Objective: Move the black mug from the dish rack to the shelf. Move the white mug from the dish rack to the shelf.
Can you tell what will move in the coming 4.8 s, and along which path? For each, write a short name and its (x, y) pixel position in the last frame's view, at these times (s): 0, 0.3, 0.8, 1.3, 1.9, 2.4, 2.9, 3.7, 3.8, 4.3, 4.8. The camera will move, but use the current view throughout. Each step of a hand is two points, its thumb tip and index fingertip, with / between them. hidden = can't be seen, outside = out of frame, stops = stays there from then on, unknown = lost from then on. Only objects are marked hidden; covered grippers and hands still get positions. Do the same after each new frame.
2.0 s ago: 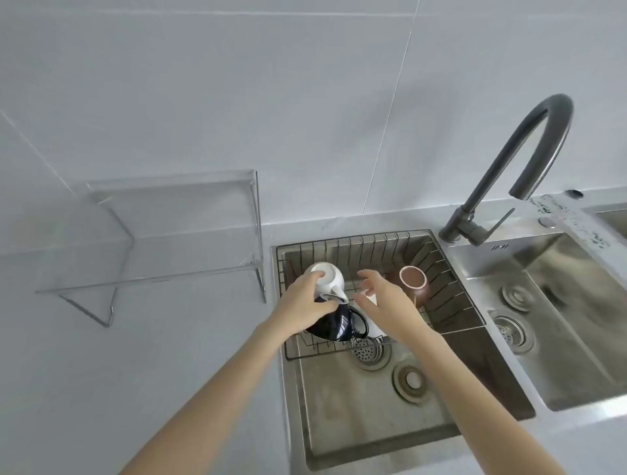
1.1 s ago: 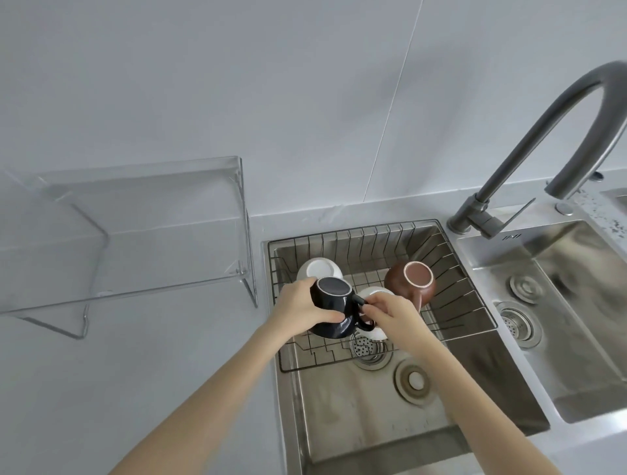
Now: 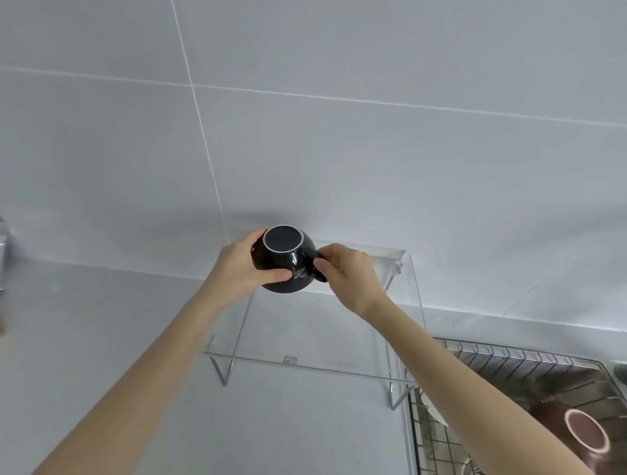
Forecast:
black mug: (285, 259) (273, 260) (268, 259) stops
white mug: (431, 406) (431, 406) (431, 406) (431, 406) (460, 397) (439, 395) (466, 357) (307, 291) (284, 294) (258, 311) (256, 311)
left hand: (292, 279)/(282, 232) (278, 277)/(268, 234) (272, 276)/(263, 235) (330, 281)/(303, 218) (500, 419)/(483, 363) (466, 418)/(443, 365) (495, 382)/(472, 328) (333, 328)/(308, 276) (304, 332)/(282, 280) (265, 337)/(242, 292) (265, 331)/(239, 284)
right hand: (321, 258)/(317, 262) (305, 258)/(301, 260) (301, 260)/(295, 260) (327, 257)/(334, 227) (505, 408)/(496, 399) (480, 422)/(479, 423) (512, 378)/(508, 387) (343, 312)/(343, 318) (316, 317)/(317, 323) (277, 325)/(278, 329) (276, 324)/(280, 309)

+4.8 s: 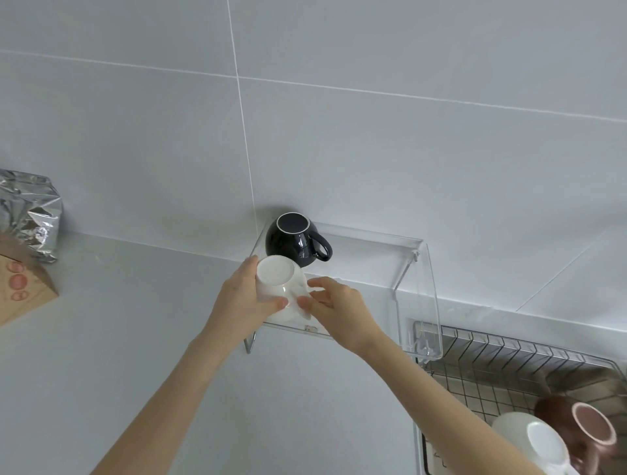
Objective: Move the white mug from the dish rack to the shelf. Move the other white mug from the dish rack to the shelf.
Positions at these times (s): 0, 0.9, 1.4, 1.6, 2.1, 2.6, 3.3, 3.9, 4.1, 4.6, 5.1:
white mug: (531, 443) (531, 443) (542, 449) (539, 446) (523, 355) (426, 251) (385, 257) (382, 258) (388, 258) (380, 257) (380, 257)
left hand: (291, 300)/(268, 258) (562, 437)/(532, 369) (552, 472)/(534, 416) (545, 469)/(534, 417) (533, 373)/(523, 332) (430, 264)/(420, 246) (389, 262)/(381, 248) (387, 264)/(385, 249) (394, 260)/(384, 220) (569, 380)/(554, 339) (587, 448)/(575, 398)
right hand: (301, 294)/(304, 283) (570, 415)/(564, 403) outside outside (551, 385)/(556, 382) (454, 263)/(461, 269) (407, 259)/(415, 263) (410, 267)/(412, 265) (438, 258)/(442, 240) (605, 387)/(606, 380) (587, 455)/(605, 467)

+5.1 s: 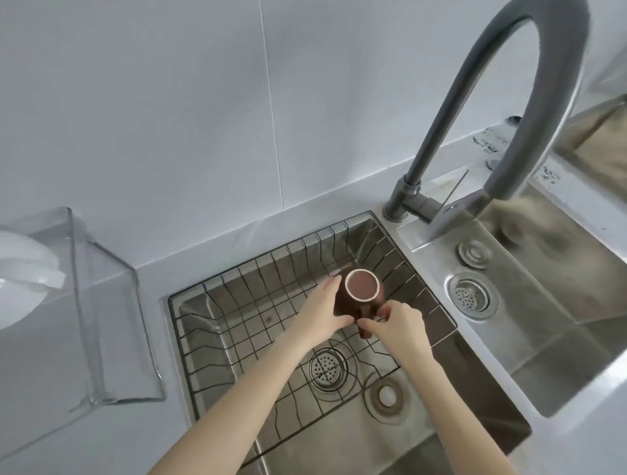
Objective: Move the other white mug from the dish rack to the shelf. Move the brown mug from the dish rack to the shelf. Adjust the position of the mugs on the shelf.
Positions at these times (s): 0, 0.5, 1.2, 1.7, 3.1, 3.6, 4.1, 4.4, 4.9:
white mug: (22, 277) (22, 277) (22, 277) (22, 277) (22, 277) (22, 277) outside outside outside
brown mug: (359, 296) (354, 293) (68, 269) outside outside outside outside stops
left hand: (357, 319)/(344, 273) (353, 312)/(334, 265) (17, 353)/outside outside outside outside outside outside outside
right hand: (361, 322)/(377, 320) (359, 317)/(363, 322) (27, 370)/(6, 393) outside (43, 362)/(19, 343) (49, 361)/(28, 347) (31, 279)/(21, 266) (30, 252)/(14, 241) (3, 265)/(0, 234)

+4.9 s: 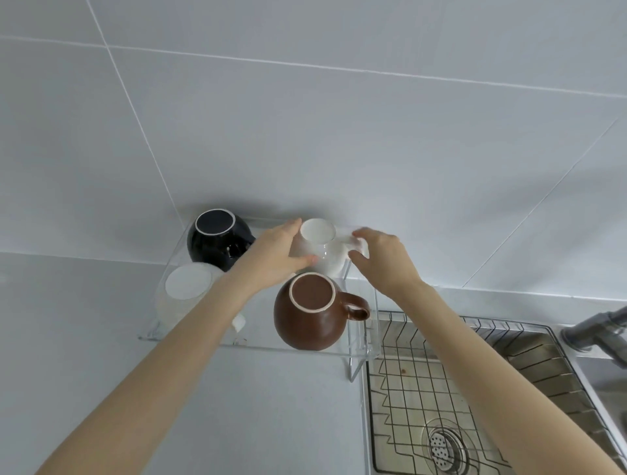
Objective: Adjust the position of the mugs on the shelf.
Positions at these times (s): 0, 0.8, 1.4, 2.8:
white mug: (320, 246) (296, 256) stops
left hand: (317, 256)/(302, 217) (191, 329)/(194, 277) (188, 291)/(172, 248) (237, 234)/(209, 192)
right hand: (354, 249)/(352, 231) (237, 300)/(239, 291) (235, 274)/(242, 274) (258, 213)/(267, 183)

